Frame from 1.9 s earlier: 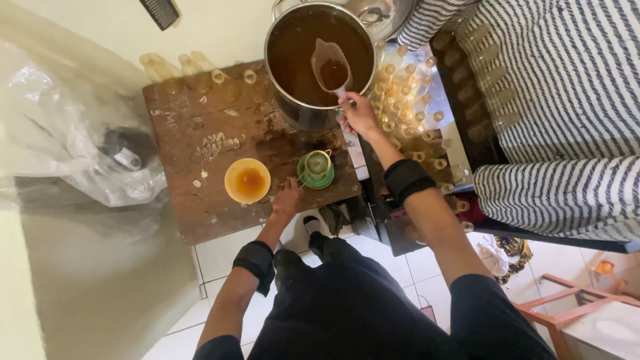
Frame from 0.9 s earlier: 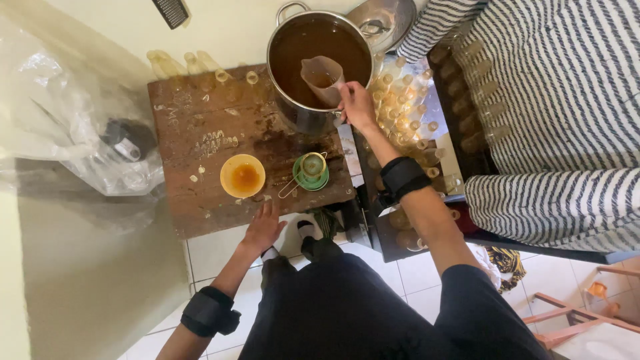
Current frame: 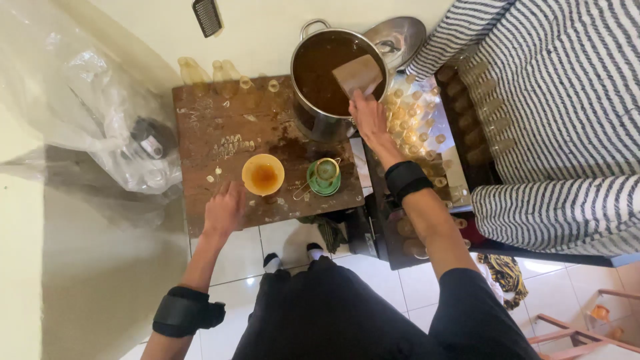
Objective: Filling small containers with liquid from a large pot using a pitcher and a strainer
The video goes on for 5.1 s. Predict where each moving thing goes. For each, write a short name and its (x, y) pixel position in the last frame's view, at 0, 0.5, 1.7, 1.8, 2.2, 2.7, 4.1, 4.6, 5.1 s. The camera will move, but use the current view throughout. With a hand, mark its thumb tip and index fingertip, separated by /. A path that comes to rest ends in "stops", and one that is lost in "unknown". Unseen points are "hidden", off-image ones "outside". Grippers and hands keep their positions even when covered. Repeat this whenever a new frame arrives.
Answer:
translucent plastic pitcher: (358, 76) (365, 70) (358, 165) (357, 167) (354, 173) (363, 171) stops
left hand: (244, 192)/(238, 187) (245, 189)/(236, 184) (257, 189)/(251, 172) (257, 189)/(251, 172) (254, 191)/(248, 175) (261, 187)/(255, 175) (274, 197)/(251, 162) stops
right hand: (352, 101)/(358, 97) (372, 93)/(378, 97) (371, 184)/(367, 187) (370, 185)/(365, 189) (365, 191)/(361, 194) (379, 186)/(376, 189) (287, 162)/(287, 155) (290, 163)/(286, 159) (288, 164)/(283, 160)

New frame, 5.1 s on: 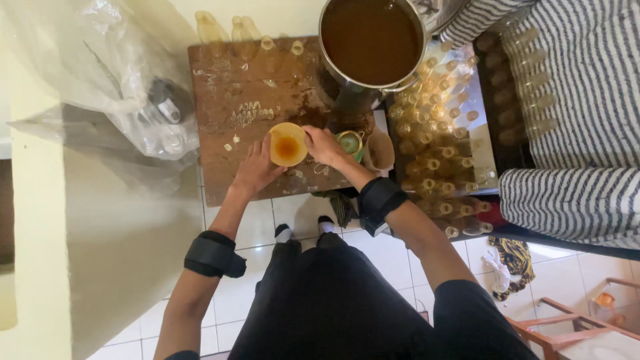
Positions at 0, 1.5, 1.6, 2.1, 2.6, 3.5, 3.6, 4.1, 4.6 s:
yellow plastic funnel: (287, 144) (286, 141) (286, 140) (287, 138) (286, 136) (287, 137) (287, 138) (287, 137) (293, 131)
right hand: (304, 134)/(299, 129) (304, 133)/(298, 126) (304, 133)/(297, 125) (303, 132)/(299, 126) (305, 130)/(301, 124) (307, 129)/(300, 122) (307, 130)/(301, 123) (308, 129)/(302, 122) (316, 125)/(309, 116)

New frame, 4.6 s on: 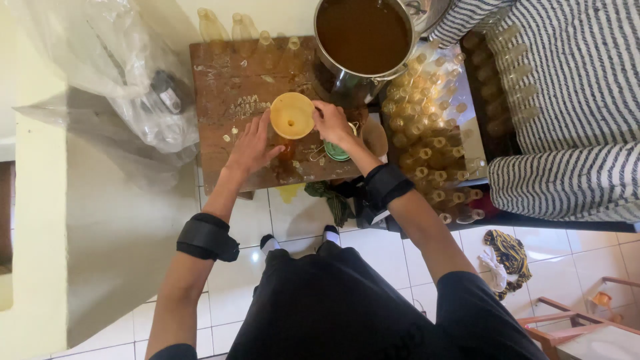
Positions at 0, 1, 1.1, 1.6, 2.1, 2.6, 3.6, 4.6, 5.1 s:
yellow plastic funnel: (292, 115) (352, 121) (354, 129) (345, 142) (344, 144) (342, 138) stops
small bottle of amber liquid: (284, 151) (285, 142) (285, 145) (284, 144) (285, 142) (285, 141) (289, 146) (269, 137) (238, 107)
left hand: (282, 149)/(267, 108) (287, 150)/(280, 124) (288, 152)/(280, 124) (286, 151)/(279, 123) (286, 150)/(279, 123) (285, 146)/(279, 122) (287, 145)/(287, 125) (268, 140)/(261, 114) (238, 106)/(225, 81)
right hand: (314, 111)/(307, 104) (368, 117)/(369, 110) (371, 124)/(373, 118) (362, 137)/(362, 128) (357, 143)/(357, 134) (347, 116)/(351, 106) (327, 103)/(329, 96) (322, 93)/(325, 90) (312, 75)/(313, 72)

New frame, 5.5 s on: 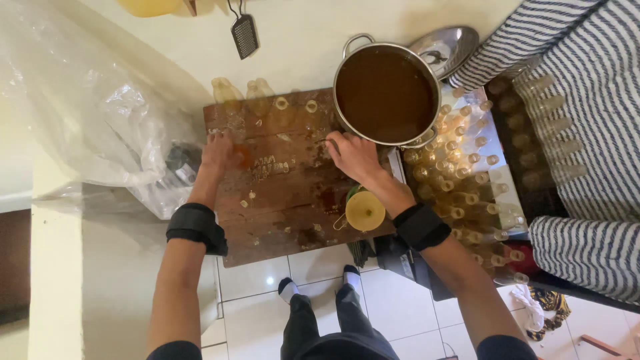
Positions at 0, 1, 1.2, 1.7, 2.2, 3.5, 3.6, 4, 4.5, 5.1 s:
yellow plastic funnel: (365, 211) (365, 211) (365, 211) (365, 211) (365, 211) (365, 211) (365, 211) (365, 211) (365, 211) (351, 200)
small bottle of amber liquid: (240, 157) (241, 151) (242, 152) (243, 151) hidden (229, 142) stops
small clear empty bottle: (283, 112) (283, 112) (283, 112) (283, 112) (283, 112) (279, 135) (282, 151) (284, 199) (286, 206) (288, 204)
left hand: (241, 156)/(225, 130) (242, 150)/(224, 123) (241, 151)/(224, 124) (243, 150)/(228, 126) (267, 117)/(257, 91) (278, 142)/(275, 121) (280, 154)/(277, 128) (285, 191)/(279, 182) (285, 199)/(281, 190) (288, 198)/(283, 190)
right hand: (329, 144)/(330, 139) (328, 142)/(329, 138) (327, 142)/(329, 138) (328, 141)/(329, 136) (329, 128)/(329, 124) (348, 149)/(350, 146) (348, 156)/(351, 153) (355, 184)/(360, 179) (361, 190)/(368, 178) (368, 194)/(368, 186)

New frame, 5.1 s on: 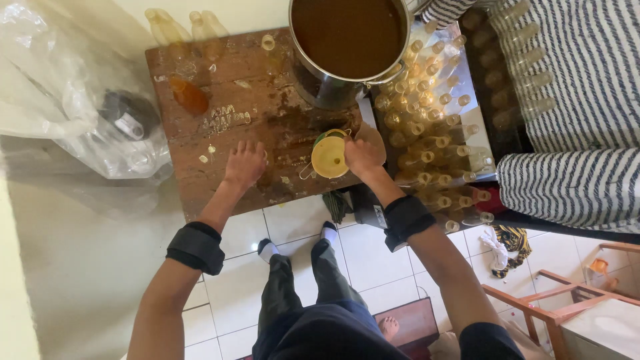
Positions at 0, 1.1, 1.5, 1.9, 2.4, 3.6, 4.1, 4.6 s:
translucent plastic pitcher: (371, 139) (371, 139) (371, 139) (371, 139) (371, 139) (371, 139) (371, 139) (374, 155)
yellow plastic funnel: (331, 157) (308, 162) (263, 160) (257, 158) (260, 157) (261, 152) stops
small clear empty bottle: (263, 164) (264, 186) (264, 186) (264, 186) hidden hidden hidden hidden
left hand: (264, 159)/(258, 150) (250, 149)/(242, 123) (218, 165)/(213, 140) (220, 171)/(218, 156) (239, 173)/(231, 158) (297, 166)/(298, 145) (316, 180)/(310, 160) (303, 180)/(301, 163)
right hand: (350, 151)/(349, 143) (331, 129)/(326, 118) (287, 134)/(285, 126) (282, 138)/(278, 127) (282, 141)/(278, 132) (335, 130)/(341, 118) (375, 166)/(384, 165) (370, 182)/(375, 182)

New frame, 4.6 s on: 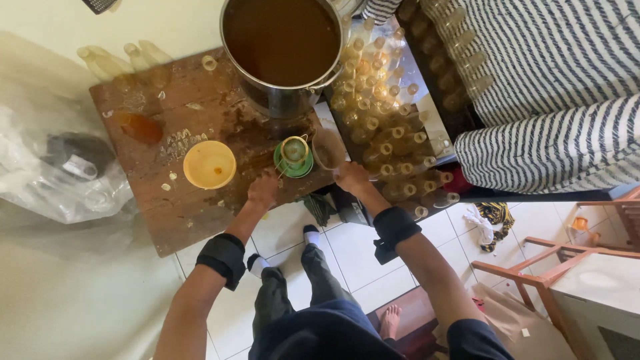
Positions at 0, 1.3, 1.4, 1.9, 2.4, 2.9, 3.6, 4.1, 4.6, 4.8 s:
translucent plastic pitcher: (329, 149) (362, 80) (351, 65) (285, 54) (298, 54) (299, 58) (287, 60) (289, 47) (283, 38) (283, 41)
small wire-handled strainer: (294, 150) (248, 122) (229, 134) (199, 172) (192, 166) (196, 168) (202, 169) stops
left hand: (271, 185)/(266, 169) (228, 172)/(213, 151) (215, 184)/(204, 169) (196, 217)/(185, 206) (193, 213)/(176, 197) (196, 212)/(182, 203) (202, 210)/(192, 205) (206, 210)/(194, 202) stops
right hand: (333, 177)/(340, 175) (383, 93)/(388, 94) (373, 76)/(382, 85) (304, 59)/(315, 58) (301, 64)/(312, 64) (299, 70)/(311, 70) (300, 65)/(309, 75) (311, 51)/(314, 68) stops

